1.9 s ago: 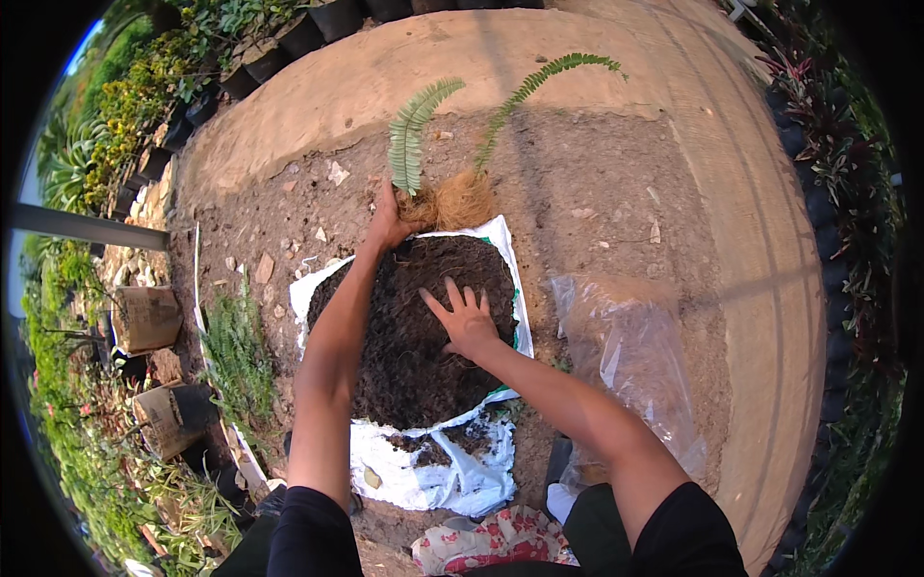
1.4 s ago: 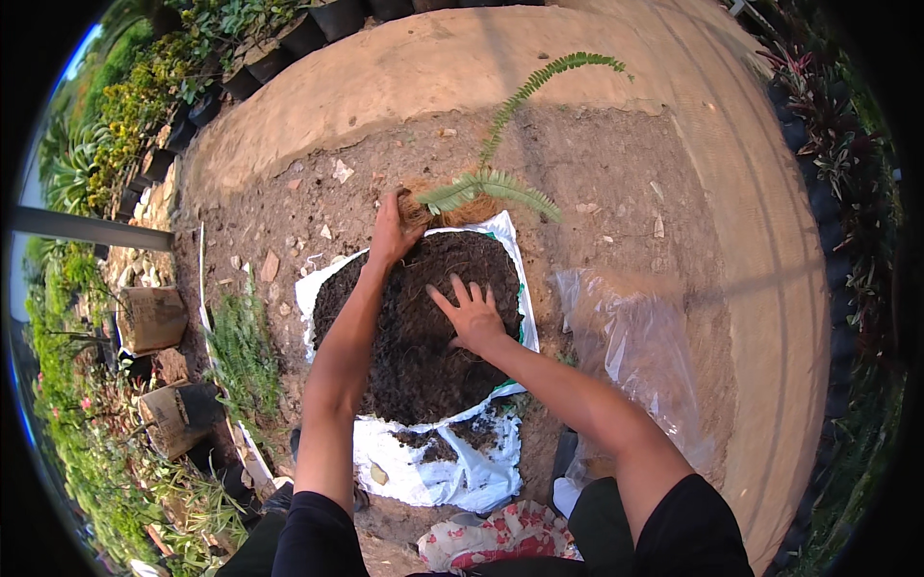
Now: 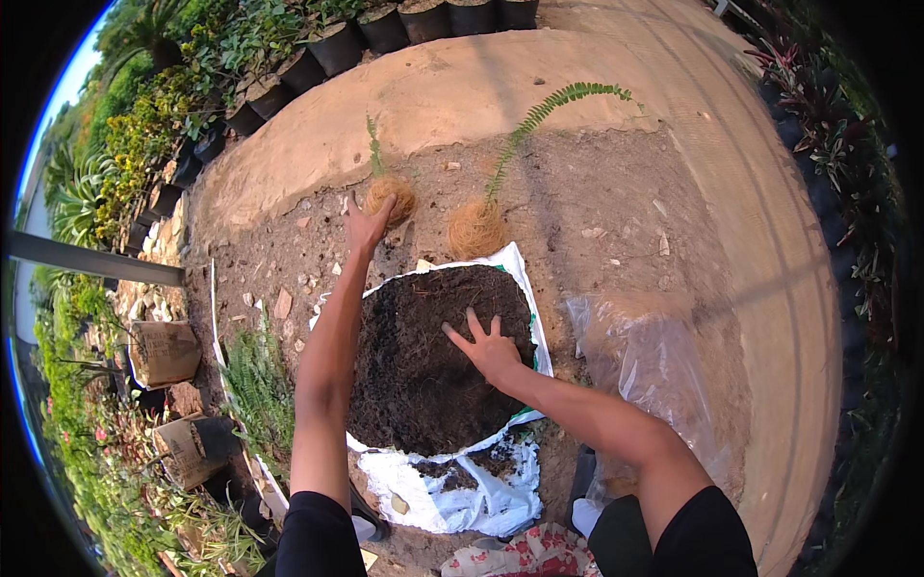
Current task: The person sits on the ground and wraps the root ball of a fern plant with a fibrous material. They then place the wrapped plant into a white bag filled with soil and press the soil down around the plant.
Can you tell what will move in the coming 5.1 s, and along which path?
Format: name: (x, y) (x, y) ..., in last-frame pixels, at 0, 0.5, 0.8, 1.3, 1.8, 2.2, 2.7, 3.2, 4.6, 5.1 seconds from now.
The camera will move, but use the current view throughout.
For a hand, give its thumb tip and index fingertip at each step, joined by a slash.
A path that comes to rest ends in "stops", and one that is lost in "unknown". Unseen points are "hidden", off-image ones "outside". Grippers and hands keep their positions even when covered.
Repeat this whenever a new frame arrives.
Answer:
fern with fiber-wrapped root ball: (390, 201) (398, 201) (400, 209) (417, 223) (423, 245) (435, 248) (422, 246) stops
left hand: (392, 199)/(351, 197) (415, 214)/(378, 202) (421, 218)/(372, 201) (430, 236)/(408, 206) (433, 260)/(432, 232) (438, 266)/(440, 218) (415, 376)/(401, 359) (459, 425)/(448, 413) (468, 413)/(474, 410) (431, 416)/(461, 404)
right hand: (495, 367)/(446, 326) (497, 350)/(443, 325) (496, 351)/(441, 323) (498, 351)/(440, 323) (498, 350)/(439, 320) (494, 351)/(440, 323) (494, 357)/(448, 319) (477, 382)/(450, 316) (466, 371)/(453, 334) (444, 406)/(430, 367)

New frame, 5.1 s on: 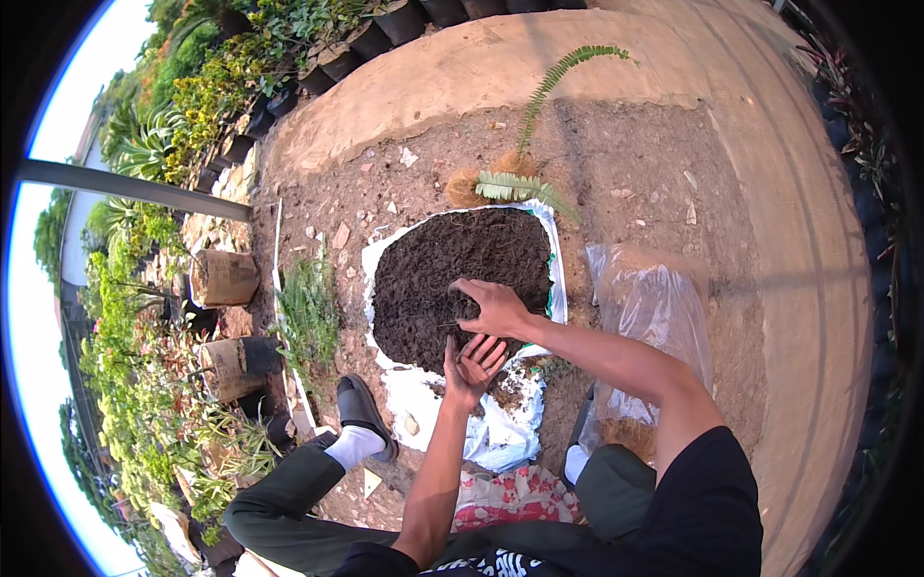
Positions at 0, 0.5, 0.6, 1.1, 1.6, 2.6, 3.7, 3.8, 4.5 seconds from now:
left hand: (452, 338)/(482, 334) (409, 323)/(432, 313) (411, 320)/(433, 311) (421, 302)/(417, 300) (471, 321)/(428, 296) (410, 350)/(418, 346) (415, 312)/(431, 323) (414, 314)/(429, 322) (270, 368)/(287, 338)
right hand: (462, 325)/(456, 289) (440, 359)/(424, 332) (438, 357)/(422, 333) (445, 291)/(444, 259) (443, 291)/(450, 262) (454, 352)/(422, 316) (465, 340)/(435, 317) (466, 339)/(437, 316) (467, 308)/(471, 301)

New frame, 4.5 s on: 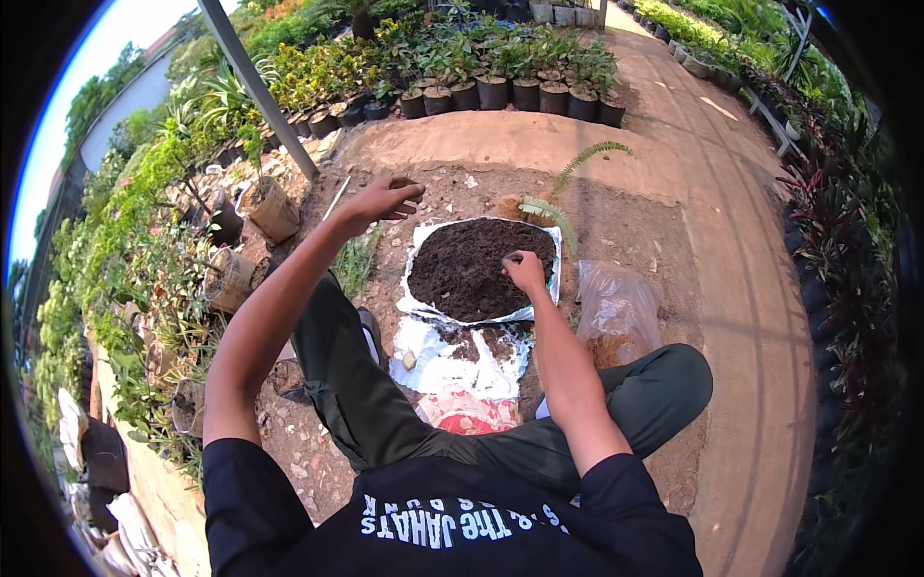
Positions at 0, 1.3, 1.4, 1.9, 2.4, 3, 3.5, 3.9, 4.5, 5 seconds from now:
small green fern sprig: hidden hidden hidden hidden hidden (372, 186) (305, 226) hidden hidden hidden
left hand: (422, 188)/(422, 192) (436, 262)/(435, 265) (424, 271)/(419, 275) (401, 302)/(392, 298) (399, 286)/(397, 291) (373, 228)/(377, 227) (302, 243)/(301, 244) (422, 222)/(428, 223) (459, 211)/(459, 213) (472, 219)/(471, 220)
right hand: (504, 261)/(506, 261) (533, 285)/(526, 281) (529, 288)/(523, 284) (526, 293)/(519, 290) (512, 283)/(506, 281) (464, 234)/(460, 234) (481, 219)/(477, 219) (495, 208)/(490, 210) (470, 287)/(507, 258) (474, 293)/(493, 260)

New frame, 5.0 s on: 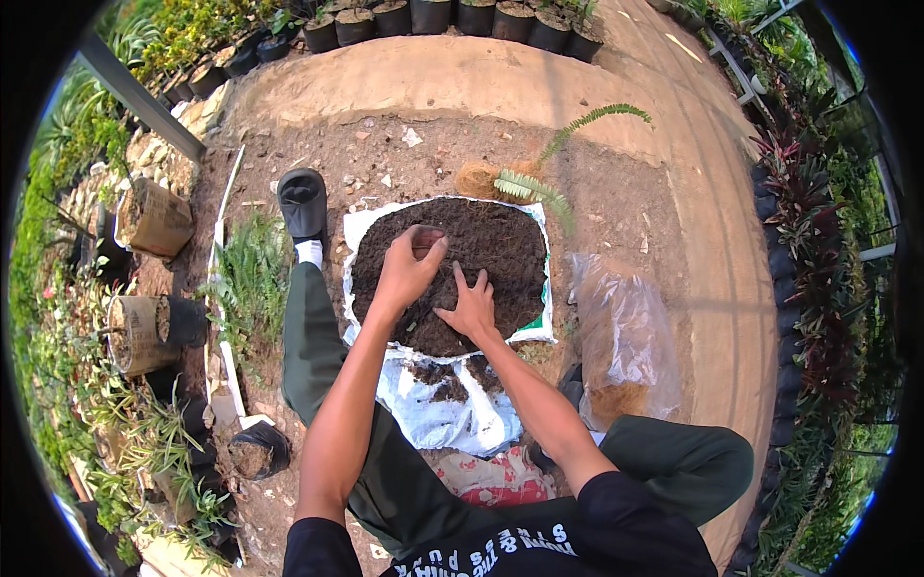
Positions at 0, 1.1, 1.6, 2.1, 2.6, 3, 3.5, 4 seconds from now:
dark soil ball: hidden hidden hidden (472, 250) (472, 277) (465, 283) (469, 278) (472, 264)
left hand: (444, 241)/(437, 235) (451, 245)/(445, 240) (454, 245)/(444, 242) (430, 220)/(465, 239) (449, 242)/(485, 243) (443, 256)/(474, 253) stops
right hand: (439, 312)/(457, 263) (438, 313)/(458, 270) (451, 303)/(468, 268) (460, 279)/(466, 225) (468, 303)/(458, 261) (459, 302)/(452, 268) (469, 300)/(466, 247) (478, 264)/(473, 241)

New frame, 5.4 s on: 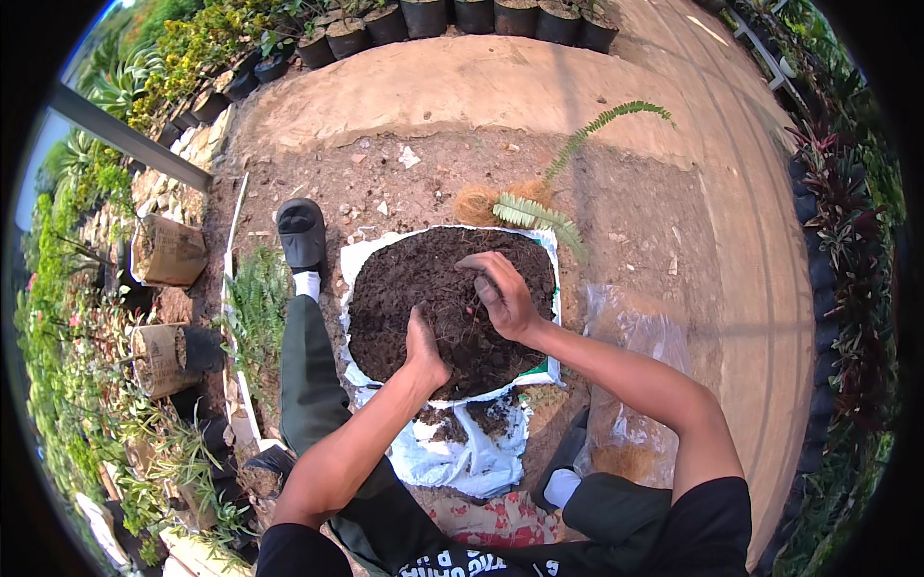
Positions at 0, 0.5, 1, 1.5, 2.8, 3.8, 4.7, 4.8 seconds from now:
dark soil ball: (453, 326) (438, 317) (441, 303) (444, 300) (445, 304) (467, 311) (460, 309) (458, 311)
left hand: (425, 304)/(460, 298) (415, 281)/(450, 286) (421, 258)/(455, 266) (426, 259)/(456, 265) (431, 273)/(457, 281) (447, 286)/(473, 291) (438, 276)/(468, 281) (435, 278)/(463, 281)
right hand: (472, 287)/(464, 267) (455, 309)/(452, 272) (450, 337)/(462, 291) (451, 339)/(468, 296) (480, 283)/(481, 275) (459, 323)/(476, 280) (459, 310)/(466, 281) (448, 329)/(461, 283)

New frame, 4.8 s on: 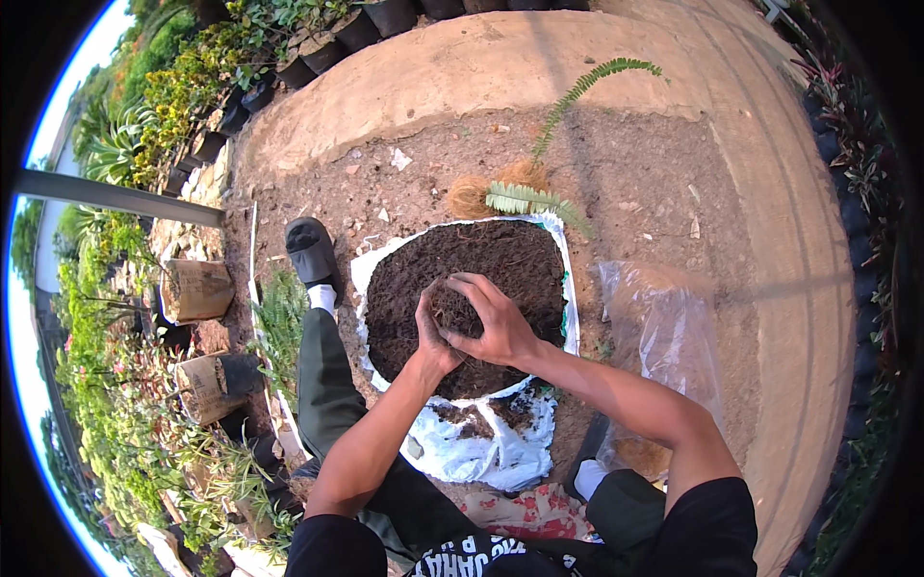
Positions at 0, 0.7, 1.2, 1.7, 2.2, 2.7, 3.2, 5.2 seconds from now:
dark soil ball: (456, 314) (453, 307) (455, 329) (459, 312) (467, 336) (452, 324) (464, 335) (451, 317)
left hand: (431, 283)/(462, 281) (429, 278)/(464, 275) (436, 291)/(461, 289) (429, 280)/(465, 282) (453, 301)/(475, 303) (432, 288)/(464, 294) (452, 298)/(472, 301) (422, 284)/(453, 283)
right hand: (444, 337)/(454, 287) (446, 308)/(446, 290) (443, 342)/(449, 313) (466, 299)/(460, 285) (453, 350)/(454, 324) (453, 328)/(448, 305) (457, 337)/(452, 325) (442, 302)/(443, 284)

